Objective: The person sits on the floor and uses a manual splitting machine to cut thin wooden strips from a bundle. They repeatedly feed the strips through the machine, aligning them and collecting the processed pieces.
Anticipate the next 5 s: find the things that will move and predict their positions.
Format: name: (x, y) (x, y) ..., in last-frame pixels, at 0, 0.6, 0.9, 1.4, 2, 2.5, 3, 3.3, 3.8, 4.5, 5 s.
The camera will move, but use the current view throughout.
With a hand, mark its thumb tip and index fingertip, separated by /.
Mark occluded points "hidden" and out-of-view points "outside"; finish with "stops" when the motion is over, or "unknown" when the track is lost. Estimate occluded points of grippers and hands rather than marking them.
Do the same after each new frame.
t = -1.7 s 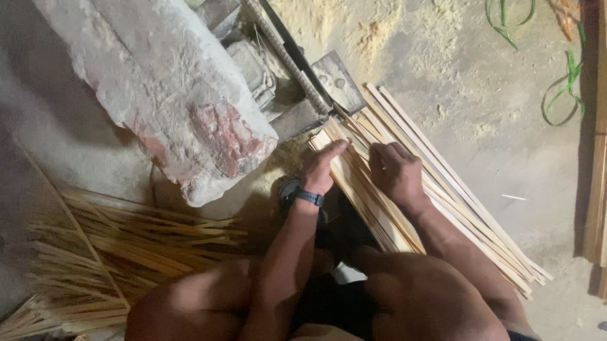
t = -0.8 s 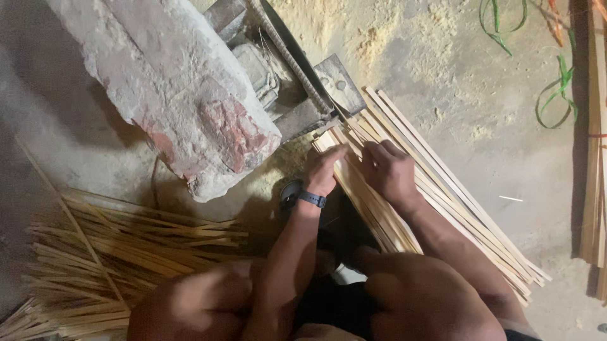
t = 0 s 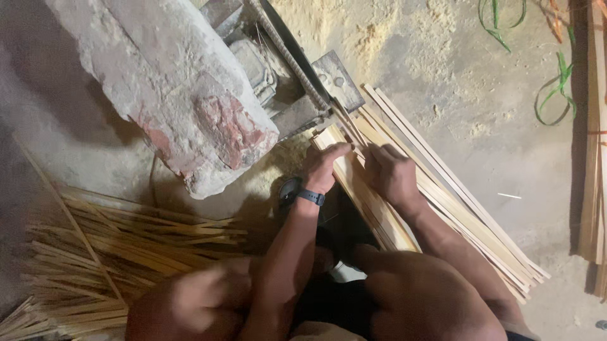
left hand: (342, 147)/(345, 144) (342, 144)/(344, 141) (348, 142)/(357, 137) (335, 142)/(342, 139) (336, 146)/(341, 140) (350, 144)/(354, 141) (341, 146)/(339, 139) (344, 149)/(351, 140) (344, 145)/(345, 138) stops
right hand: (364, 152)/(367, 154) (377, 146)/(372, 145) (380, 167)/(375, 167) (347, 137)/(358, 141) (362, 139)/(358, 134) (376, 171)/(376, 157) (353, 136)/(352, 133) (374, 173)/(376, 160) (378, 162)/(375, 153) (376, 166)/(375, 155) (355, 126)/(354, 129)

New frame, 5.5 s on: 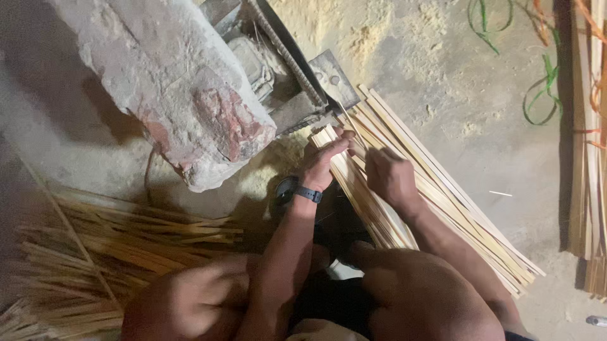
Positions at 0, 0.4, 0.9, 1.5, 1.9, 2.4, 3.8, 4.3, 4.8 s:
right hand: (369, 155)/(367, 160) (357, 139)/(357, 138) (366, 144)/(363, 147) (370, 166)/(368, 157) (351, 128)/(349, 130) (366, 155)/(363, 153) (369, 173)/(367, 160) (352, 129)/(348, 121) (367, 157)/(367, 162)

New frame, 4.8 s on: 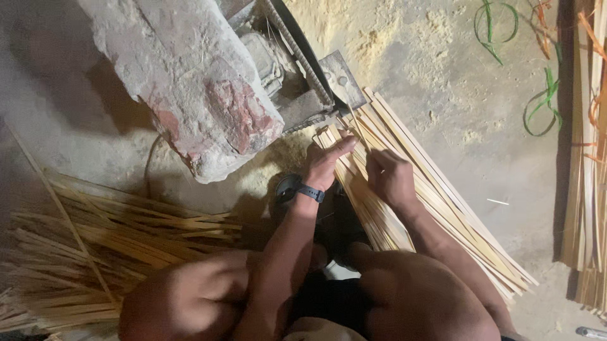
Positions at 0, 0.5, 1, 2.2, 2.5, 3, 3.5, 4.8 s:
long thin wooden strip: hidden (421, 200) (453, 202) (451, 195) stops
left hand: (353, 144)/(355, 138) (343, 146)/(343, 145) (344, 141)/(348, 139) (336, 148)/(339, 147) (343, 142)/(346, 139) (338, 153)/(328, 164) (345, 147)/(347, 145) (342, 142)/(343, 139)
right hand: (371, 159)/(370, 163) (369, 142)/(366, 136) (357, 136)/(356, 135) (363, 136)/(361, 138) (384, 155)/(383, 148) (361, 136)/(359, 142) (370, 176)/(369, 166) (353, 128)/(350, 121)

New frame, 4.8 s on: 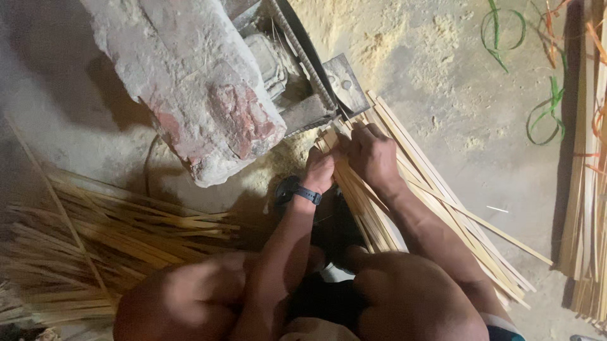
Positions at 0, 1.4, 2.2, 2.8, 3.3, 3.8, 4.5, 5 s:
right hand: (356, 134)/(353, 126) (383, 156)/(382, 151) (378, 153)/(377, 151) (347, 135)/(356, 137) (366, 156)/(366, 158) (377, 168)/(378, 157) (375, 160)/(371, 166) (373, 161)/(377, 158)

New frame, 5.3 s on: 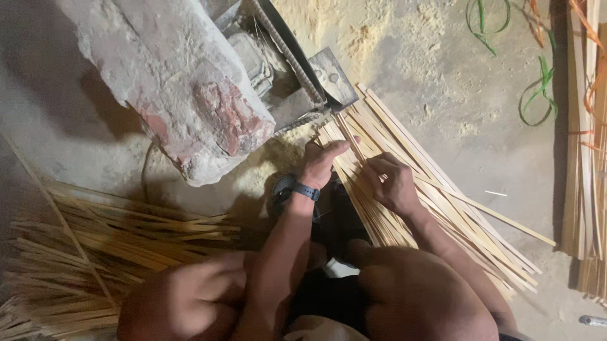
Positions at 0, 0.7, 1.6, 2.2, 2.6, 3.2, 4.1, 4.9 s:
left hand: (346, 144)/(349, 144) (335, 143)/(335, 135) (337, 142)/(338, 137) (340, 148)/(344, 137) (334, 150)/(334, 151) (347, 141)/(345, 133) (343, 145)/(345, 140) (344, 139)/(347, 139)
right hand: (363, 166)/(363, 163) (344, 132)/(346, 131) (336, 131)/(347, 137) (361, 137)/(360, 143) (351, 132)/(351, 136) (359, 163)/(366, 158) (358, 142)/(356, 139) (361, 161)/(357, 153)

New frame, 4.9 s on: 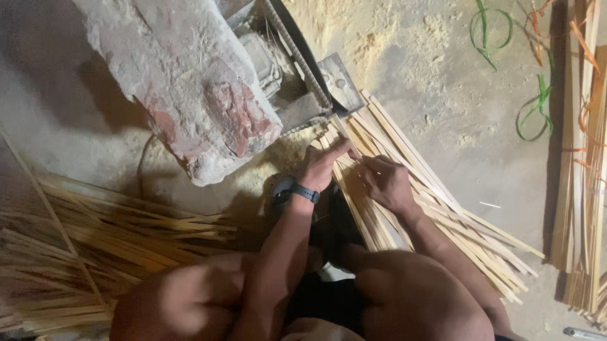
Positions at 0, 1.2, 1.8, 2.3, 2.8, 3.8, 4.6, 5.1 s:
left hand: (348, 146)/(349, 146) (352, 154)/(351, 152) (337, 147)/(338, 147) (335, 147)/(337, 149) (342, 146)/(349, 143) (342, 149)/(345, 145) (341, 150)/(349, 147) (341, 148)/(345, 143)
right hand: (364, 169)/(360, 160) (365, 179)/(366, 172) (373, 164)/(375, 167) (357, 139)/(361, 141) (359, 146)/(361, 149) (450, 51)/(465, 38) (373, 180)/(369, 171) (373, 159)/(372, 159)

